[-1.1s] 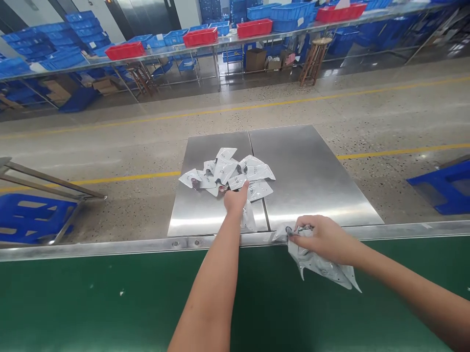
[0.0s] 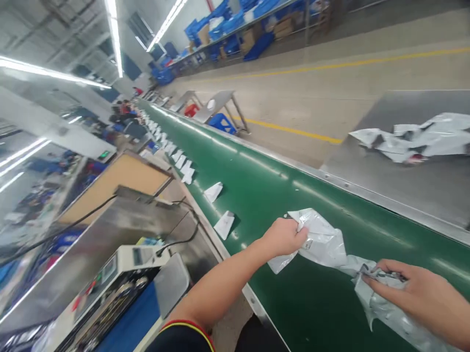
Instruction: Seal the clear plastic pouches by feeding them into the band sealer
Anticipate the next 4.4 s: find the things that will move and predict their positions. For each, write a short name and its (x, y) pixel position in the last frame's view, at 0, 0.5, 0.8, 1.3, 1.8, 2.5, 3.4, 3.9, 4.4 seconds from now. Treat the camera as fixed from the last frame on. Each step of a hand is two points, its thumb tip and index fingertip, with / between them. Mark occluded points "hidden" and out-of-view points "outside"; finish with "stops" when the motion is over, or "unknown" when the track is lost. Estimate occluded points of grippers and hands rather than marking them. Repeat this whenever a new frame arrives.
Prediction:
large bunch of plastic pouches: (318, 271) (210, 238) (192, 231) (187, 229) (187, 229) (183, 229) (189, 231) stops
small bunch of plastic pouches: (310, 240) (184, 237) (176, 239) (174, 246) (169, 248) stops
clear plastic pouch: hidden hidden hidden (166, 237) (165, 237) (165, 237) (161, 295) outside (136, 341)
clear plastic pouch: (224, 225) (224, 225) (224, 225) (224, 225) (224, 225) (224, 225) (224, 225) (241, 303) outside
left hand: (308, 229)/(297, 240) (183, 225)/(184, 230) (175, 221)/(176, 226) (156, 232)/(168, 235) (155, 238)/(165, 242) (156, 239)/(166, 243) (122, 281)/(134, 285) (128, 334)/(148, 334) (127, 333)/(152, 313)

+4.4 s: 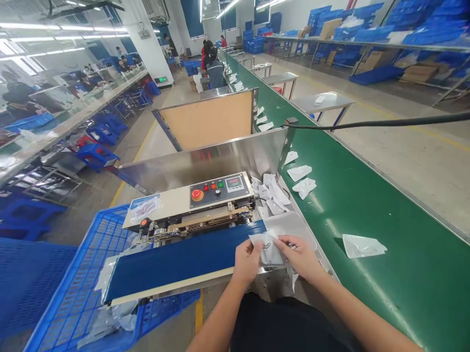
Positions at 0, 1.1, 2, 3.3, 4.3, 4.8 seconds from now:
clear plastic pouch: (267, 249) (251, 229) (187, 245) hidden hidden hidden
clear plastic pouch: (292, 277) (278, 237) (270, 232) (204, 238) (204, 238) hidden
clear plastic pouch: (363, 246) (363, 246) (363, 246) (434, 300) (269, 225) (237, 230)
left hand: (259, 237)/(262, 235) (241, 217)/(240, 222) (259, 227)/(258, 243) (249, 230)/(250, 231) (257, 220)/(258, 228) (224, 227)/(224, 228)
right hand: (274, 241)/(273, 246) (257, 215)/(263, 221) (276, 222)/(280, 234) (439, 293)/(432, 307) (277, 219)/(278, 228) (257, 220)/(257, 228)

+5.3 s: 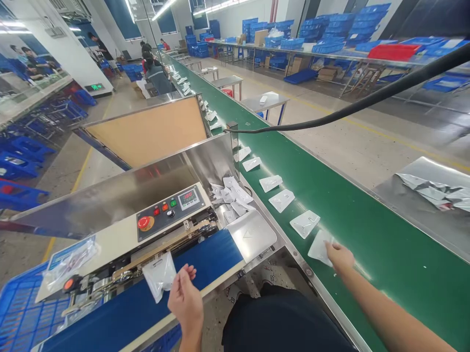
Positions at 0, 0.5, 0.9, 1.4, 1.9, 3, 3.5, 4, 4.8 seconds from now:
clear plastic pouch: (272, 222) (250, 239) (231, 239) (202, 251) (160, 273) (160, 273) hidden hidden hidden
clear plastic pouch: (304, 224) (304, 224) (304, 224) (304, 224) (337, 258) (225, 240) (198, 251) (161, 274) (161, 274)
clear plastic pouch: (281, 200) (281, 200) (281, 200) (281, 200) (281, 200) (281, 200) (281, 200) (258, 217) (229, 238)
left hand: (184, 270)/(188, 267) (246, 238)/(251, 237) (220, 235)/(225, 242) (192, 250)/(195, 251) (179, 274)/(182, 271) (218, 232)/(224, 240) (187, 251)/(189, 250) (199, 264)/(202, 261) (223, 232)/(225, 234)

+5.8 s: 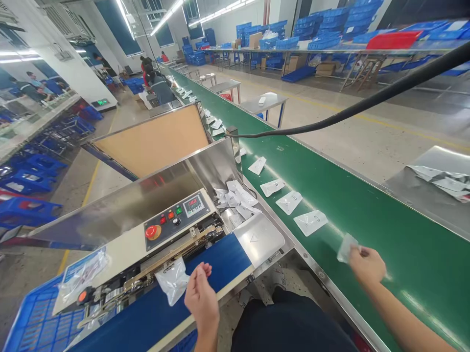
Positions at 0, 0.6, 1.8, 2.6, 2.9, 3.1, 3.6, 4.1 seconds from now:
clear plastic pouch: (347, 248) (237, 254) (74, 344) (74, 344) (74, 344) (74, 344) hidden hidden
clear plastic pouch: (311, 222) (311, 222) (338, 235) (238, 239) (225, 238) (212, 253) (175, 277) (175, 277)
clear plastic pouch: (289, 202) (289, 202) (289, 202) (289, 202) (289, 202) (289, 202) (348, 241) (251, 242)
left hand: (201, 266)/(204, 264) (244, 248)/(249, 245) (211, 259)/(216, 257) (231, 237)/(234, 239) (219, 238)/(221, 239) (201, 254)/(201, 253) (212, 254)/(215, 251) (248, 240)/(254, 242)
right hand: (351, 234)/(350, 242) (252, 246)/(252, 251) (342, 225)/(344, 238) (248, 227)/(252, 237) (232, 226)/(238, 234) (235, 225)/(237, 233) (353, 233)/(350, 238) (261, 236)/(257, 235)

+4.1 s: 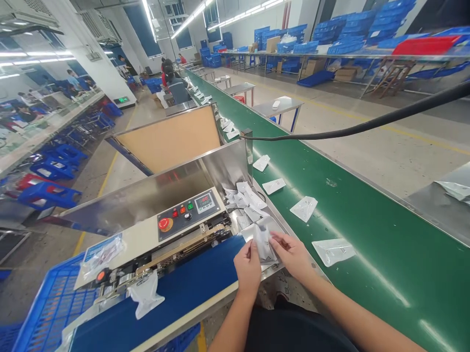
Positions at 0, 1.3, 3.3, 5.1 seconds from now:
clear plastic pouch: (262, 242) (179, 273) hidden hidden
clear plastic pouch: (333, 251) hidden (186, 266) hidden
clear plastic pouch: (304, 208) (304, 208) (355, 267) (210, 256)
left hand: (257, 241)/(262, 244) (229, 255)/(232, 253) (189, 268)/(192, 266) (197, 261)/(196, 259)

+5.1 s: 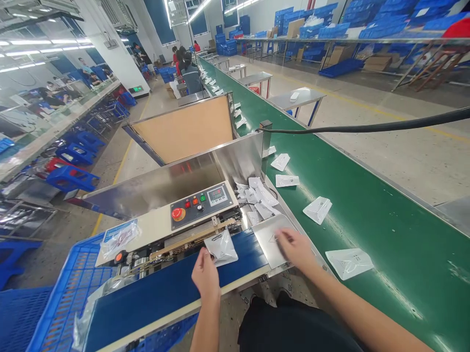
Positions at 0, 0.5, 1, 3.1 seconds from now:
clear plastic pouch: (221, 248) (187, 264) (187, 264) hidden
clear plastic pouch: (349, 262) (349, 262) (345, 251) (189, 265)
clear plastic pouch: (317, 209) (317, 209) (317, 209) (368, 248)
left hand: (207, 251)/(206, 249) (246, 245)/(246, 242) (269, 249)/(274, 250) (220, 255)/(221, 254)
right hand: (277, 231)/(276, 233) (359, 240)/(357, 243) (345, 238)/(346, 248) (374, 240)/(370, 250)

